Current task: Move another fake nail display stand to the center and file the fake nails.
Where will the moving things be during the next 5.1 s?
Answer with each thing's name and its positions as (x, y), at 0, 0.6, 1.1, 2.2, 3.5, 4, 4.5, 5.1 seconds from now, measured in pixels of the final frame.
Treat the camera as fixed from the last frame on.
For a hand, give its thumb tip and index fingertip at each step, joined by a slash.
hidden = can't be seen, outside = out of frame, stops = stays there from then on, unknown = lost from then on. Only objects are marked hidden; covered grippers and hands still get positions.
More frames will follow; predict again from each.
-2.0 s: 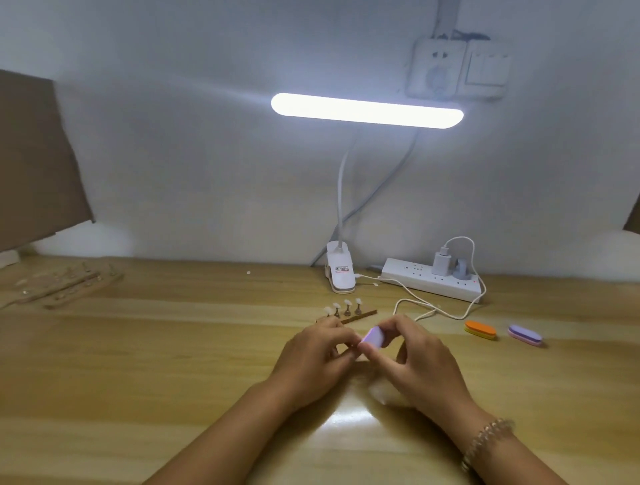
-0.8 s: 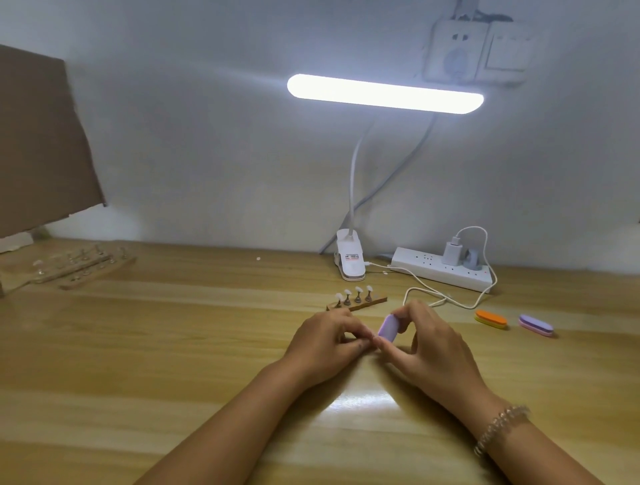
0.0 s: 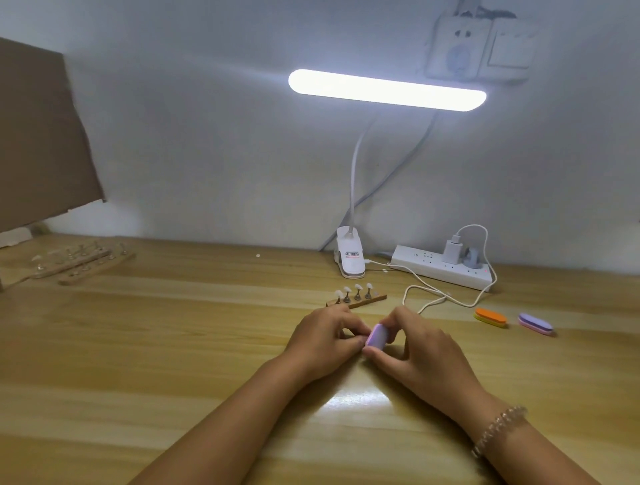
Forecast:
purple and pink nail buffer: (377, 337) (380, 328) (376, 327) (379, 322) (382, 319) (378, 321) (379, 322) (392, 336)
fake nail on metal peg: (365, 340) (367, 335) (363, 331) (367, 325) (368, 326) (365, 326) (365, 329) (368, 315)
left hand: (369, 338)/(377, 333) (370, 335)/(376, 331) (364, 329)/(374, 328) (365, 325)/(373, 330) (365, 326)/(373, 333) (364, 325)/(376, 328) (366, 328)/(377, 328) (367, 318)/(371, 317)
right hand: (367, 350)/(387, 334) (371, 339)/(389, 327) (368, 339)/(379, 330) (368, 341)/(384, 321) (372, 335)/(387, 318) (368, 335)/(384, 320) (368, 336)/(384, 320) (369, 338)/(376, 313)

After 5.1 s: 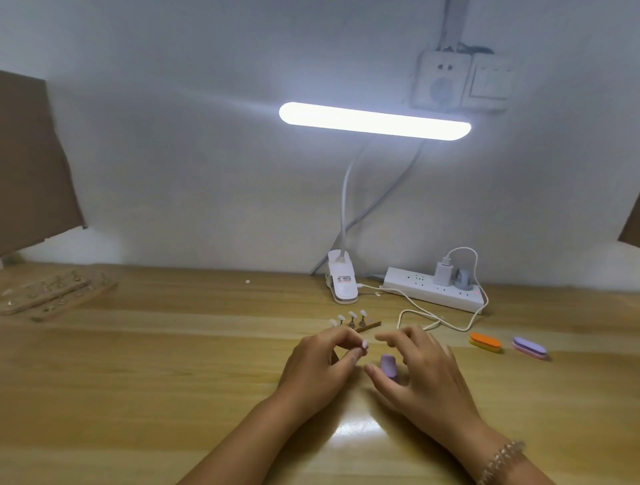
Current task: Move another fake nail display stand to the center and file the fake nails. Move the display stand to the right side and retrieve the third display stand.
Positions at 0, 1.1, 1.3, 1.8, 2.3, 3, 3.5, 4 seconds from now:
purple and pink nail buffer: (388, 366) (388, 366) (388, 366) (395, 370) (542, 375) (500, 329) (345, 353) hidden
wooden fake nail display stand: (356, 329) (345, 328) (343, 329) outside outside outside hidden hidden
fake nail on metal peg: (364, 346) (365, 317) (364, 319) hidden hidden hidden hidden hidden
left hand: (362, 349)/(367, 349) (323, 331)/(314, 314) (324, 332)/(313, 316) (410, 387)/(391, 366) (563, 374)/(531, 358) (513, 332)/(494, 335) (154, 333)/(102, 298) unknown
right hand: (366, 371)/(372, 344) (373, 323)/(366, 308) (370, 324)/(372, 317) outside outside (542, 302)/(535, 306) (344, 364)/(341, 363) unknown

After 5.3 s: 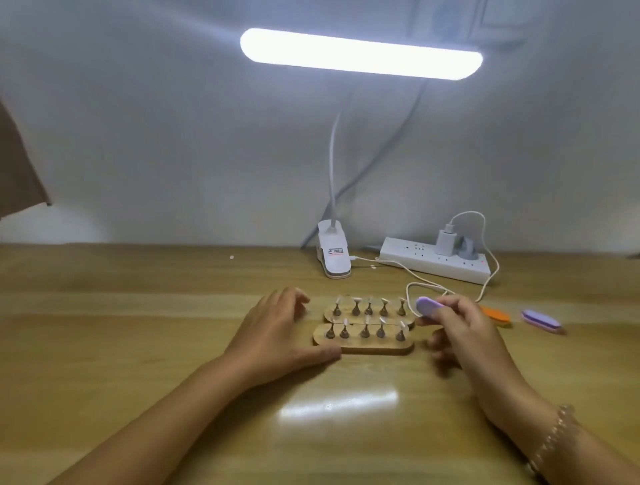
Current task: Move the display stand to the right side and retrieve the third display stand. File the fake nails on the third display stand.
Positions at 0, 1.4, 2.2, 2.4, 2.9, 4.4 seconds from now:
purple and pink nail buffer: (431, 308) (427, 339) (396, 366) (409, 348) (376, 365) (383, 375)
fake nail on metal peg: (401, 331) (395, 332) (357, 353) (366, 360) (360, 354) (368, 367)
left hand: (345, 354)/(315, 306) (337, 350)/(316, 318) (356, 366)/(368, 369) (362, 366)/(377, 368) (358, 358)/(369, 366) (365, 371)/(367, 382)
right hand: (426, 303)/(424, 306) (387, 340)/(396, 342) (352, 377)/(369, 366) (399, 346)/(380, 342) (368, 383)/(358, 334) (361, 395)/(386, 359)

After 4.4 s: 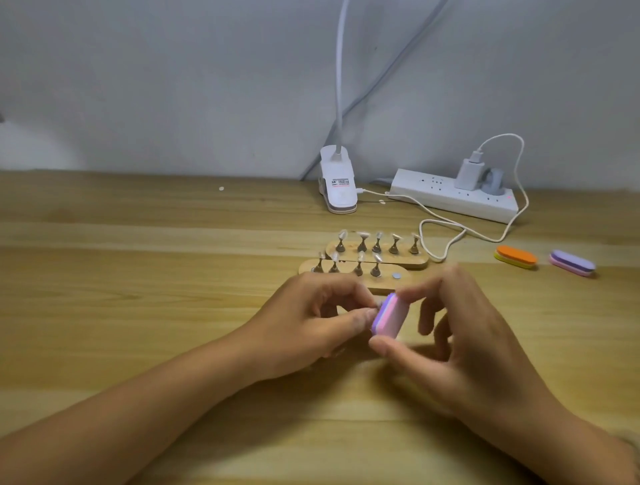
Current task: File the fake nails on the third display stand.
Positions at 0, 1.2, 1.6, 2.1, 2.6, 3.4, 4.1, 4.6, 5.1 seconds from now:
purple and pink nail buffer: (390, 316) (396, 305) (387, 322) (381, 323) (411, 282) (387, 311) (416, 282) (394, 304) (393, 315)
fake nail on metal peg: (376, 308) (379, 306) (373, 313) (368, 313) (377, 294) stops
left hand: (372, 312)/(375, 324) (368, 310)/(376, 315) (368, 313)/(378, 320) (367, 315)/(382, 318) (367, 299)/(380, 301) (370, 315)/(381, 318) (376, 307)/(367, 310) (370, 305)/(381, 303) (372, 301)/(387, 298)
right hand: (368, 339)/(398, 300) (375, 328)/(404, 296) (371, 342)/(399, 310) (367, 344)/(389, 307) (395, 311)/(417, 264) (369, 334)/(389, 299) (409, 304)/(424, 276) (374, 329)/(393, 294) (371, 336)/(391, 293)

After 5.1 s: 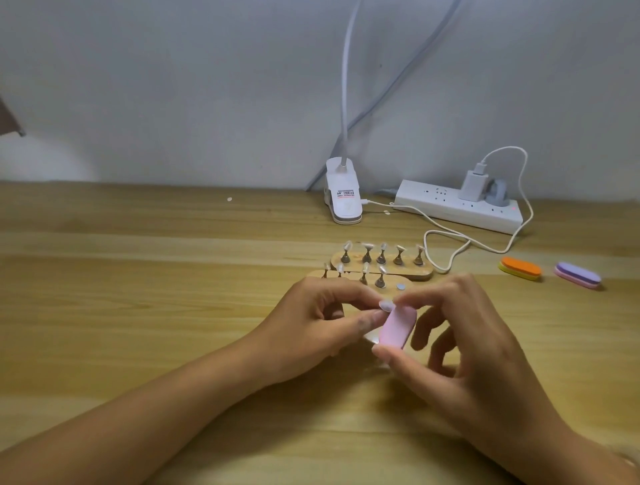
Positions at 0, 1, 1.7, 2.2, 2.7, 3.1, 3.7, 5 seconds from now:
purple and pink nail buffer: (397, 328) (389, 332) (398, 315) (401, 333) (399, 320) (410, 311) (406, 319) (391, 336)
fake nail on metal peg: (385, 307) (373, 320) (380, 316) (385, 316) (384, 311) (388, 313) (385, 317) hidden
left hand: (377, 312)/(391, 310) (378, 324)/(388, 337) (374, 316)/(382, 329) (376, 319)/(384, 336) (372, 322)/(394, 323) (374, 317)/(392, 315) (378, 315)/(395, 326) (379, 319)/(398, 319)
right hand: (375, 348)/(395, 305) (374, 352)/(396, 313) (373, 340)/(404, 303) (388, 358)/(402, 323) (372, 342)/(407, 307) (385, 335)/(421, 299) (380, 342)/(413, 311) (368, 358)/(400, 324)

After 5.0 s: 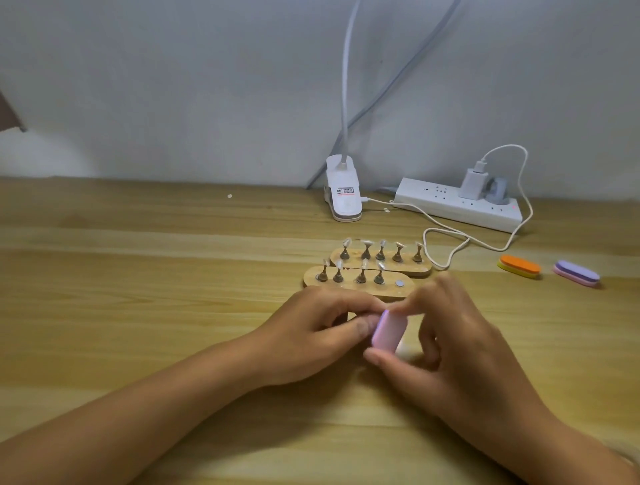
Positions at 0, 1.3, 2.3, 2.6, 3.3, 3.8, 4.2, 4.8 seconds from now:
purple and pink nail buffer: (389, 331) (409, 302) (386, 332) (390, 316) (416, 292) (393, 315) (409, 300) (397, 313)
left hand: (377, 314)/(396, 315) (377, 320)/(391, 317) (375, 326)/(386, 323) (371, 318)/(383, 324) (377, 306)/(383, 314) (373, 304)/(379, 319) (377, 315)/(387, 332) (375, 313)/(381, 324)
right hand: (365, 352)/(398, 319) (379, 326)/(421, 289) (369, 351)/(386, 313) (378, 337)/(390, 302) (399, 303)/(425, 291) (376, 341)/(402, 304) (385, 320)/(419, 296) (376, 331)/(407, 303)

